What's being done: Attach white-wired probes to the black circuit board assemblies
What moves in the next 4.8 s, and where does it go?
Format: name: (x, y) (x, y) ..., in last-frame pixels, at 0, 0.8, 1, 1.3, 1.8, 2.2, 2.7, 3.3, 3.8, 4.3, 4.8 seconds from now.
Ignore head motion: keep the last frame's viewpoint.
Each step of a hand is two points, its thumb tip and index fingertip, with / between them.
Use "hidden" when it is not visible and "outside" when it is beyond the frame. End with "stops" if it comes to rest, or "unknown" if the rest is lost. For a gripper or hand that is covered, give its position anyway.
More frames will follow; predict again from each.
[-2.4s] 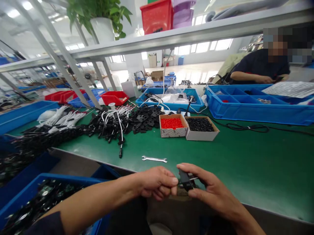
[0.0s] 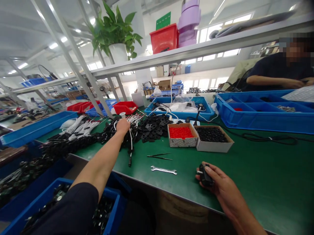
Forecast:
black circuit board assembly: (205, 175) (203, 177) (199, 175) (200, 173) (200, 172) (193, 171) (197, 174) (193, 176) (194, 169) (195, 173) (195, 173)
white-wired probe with black bracket: hidden (148, 164) (147, 164) (148, 164) (148, 164) (150, 163) (158, 163) (160, 163) (158, 163) (157, 163) (155, 163)
left hand: (130, 122)/(126, 122) (177, 164)/(176, 166) (180, 168)/(184, 160) (182, 163)/(184, 164) (179, 164)/(181, 166) (181, 168)/(184, 170) (184, 169)/(183, 174) (183, 169)/(181, 173) unknown
right hand: (204, 168)/(202, 164) (206, 172)/(200, 158) (201, 172)/(197, 159) (202, 169)/(199, 158) (203, 166)/(200, 160) (191, 173)/(191, 162) (191, 174)/(192, 163) (188, 174)/(191, 164) (185, 174)/(187, 163) (190, 173)/(189, 163) (188, 174)/(189, 163)

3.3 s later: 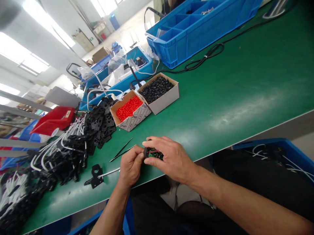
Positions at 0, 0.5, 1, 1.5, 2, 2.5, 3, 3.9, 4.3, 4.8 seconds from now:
black circuit board assembly: (153, 155) (155, 141) (151, 151) (153, 150) (156, 150) (155, 149) (160, 148) (160, 153) stops
white-wired probe with black bracket: (111, 172) (110, 173) (109, 174) (108, 175) (110, 176) (108, 178) (97, 190) (98, 189) (95, 193) (96, 190)
right hand: (147, 158)/(144, 143) (146, 157)/(147, 139) (144, 159)/(143, 143) (147, 157)/(143, 143) (149, 154)/(145, 140) (150, 152)/(145, 140) (157, 145)/(154, 132) (154, 149)/(151, 140) (153, 149)/(151, 137) (152, 146)/(151, 135)

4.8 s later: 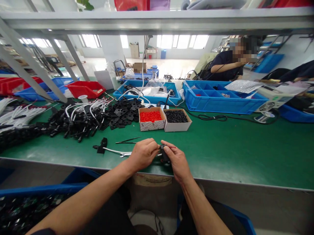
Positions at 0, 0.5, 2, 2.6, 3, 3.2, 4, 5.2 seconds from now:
black circuit board assembly: (165, 155) (156, 156) (162, 155) (164, 157) (162, 156) (163, 157) stops
small silver wrench: (125, 155) (125, 155) (125, 155) (125, 155) (128, 155) (130, 154) (137, 153) (151, 159)
white-wired probe with black bracket: (116, 151) (107, 155) (115, 152) (116, 152) (113, 151) (116, 152) (132, 163) (146, 171)
left hand: (160, 147)/(159, 151) (153, 151)/(148, 159) (157, 149)/(155, 152) (156, 151)/(154, 154) (158, 150)/(154, 154) (156, 152)/(154, 155) (128, 154)/(127, 152) (152, 157)/(149, 163)
right hand: (166, 146)/(162, 142) (159, 152)/(154, 145) (163, 149)/(160, 143) (162, 148)/(158, 145) (162, 150)/(158, 144) (161, 150)/(158, 145) (162, 150)/(158, 146) (167, 149)/(160, 144)

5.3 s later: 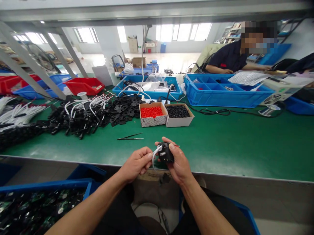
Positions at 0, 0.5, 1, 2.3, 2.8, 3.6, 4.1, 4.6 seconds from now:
black circuit board assembly: (166, 153) (168, 157) (171, 151) (171, 157) (169, 166) (171, 158) (168, 163) (170, 161)
small silver wrench: (154, 153) (157, 154) (158, 150) (162, 153) (155, 156) (162, 156) (157, 155) (154, 156)
white-wired probe with black bracket: (154, 164) (150, 170) (160, 159) (158, 168) (159, 169) (159, 171) (156, 172) (156, 169)
left hand: (154, 153)/(151, 159) (153, 150)/(150, 158) (157, 150)/(165, 151) (159, 155)/(155, 161) (150, 154)/(146, 153) (162, 156)/(157, 165) (157, 156)/(151, 161) (151, 155)/(149, 162)
right hand: (170, 144)/(162, 139) (168, 146)/(159, 142) (169, 146)/(167, 138) (177, 145)/(165, 140) (165, 154)/(159, 152) (177, 148)/(166, 141) (170, 153)/(159, 148) (172, 149)/(162, 146)

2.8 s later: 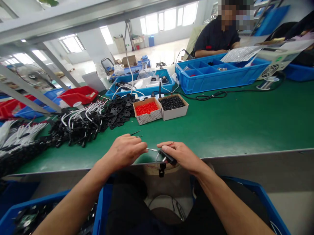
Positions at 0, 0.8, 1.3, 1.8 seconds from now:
black circuit board assembly: (167, 157) (167, 149) (165, 154) (167, 152)
left hand: (146, 149)/(143, 149) (157, 149)/(155, 158) (153, 150)/(150, 155) (148, 150)/(148, 157)
right hand: (161, 146)/(157, 146) (170, 138)/(161, 134) (164, 145)/(156, 141) (166, 141)/(158, 139)

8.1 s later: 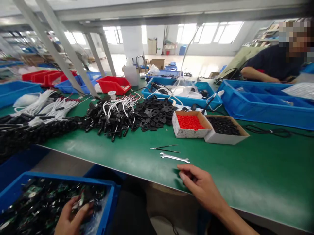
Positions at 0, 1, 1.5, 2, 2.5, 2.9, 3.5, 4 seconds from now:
black tweezers: (164, 148) (164, 148) (160, 142) (203, 182) (201, 181) (208, 192) (199, 169) (212, 196)
black circuit board assembly: (81, 201) (223, 183) (235, 177) (238, 183) (230, 185) (241, 203) (230, 194) (244, 203)
left hand: (87, 203)/(83, 198) (198, 171)/(192, 151) (165, 149)/(162, 148) (218, 200)/(221, 197) (220, 203)/(217, 198) (233, 213)/(224, 215) (215, 189)/(205, 186) (242, 216)/(230, 232)
right hand: (181, 175)/(178, 169) (233, 181)/(214, 167) (253, 177)/(229, 163) (257, 186)/(228, 166) (243, 188)/(217, 168) (256, 221)/(223, 179) (238, 193)/(209, 181) (255, 222)/(226, 178)

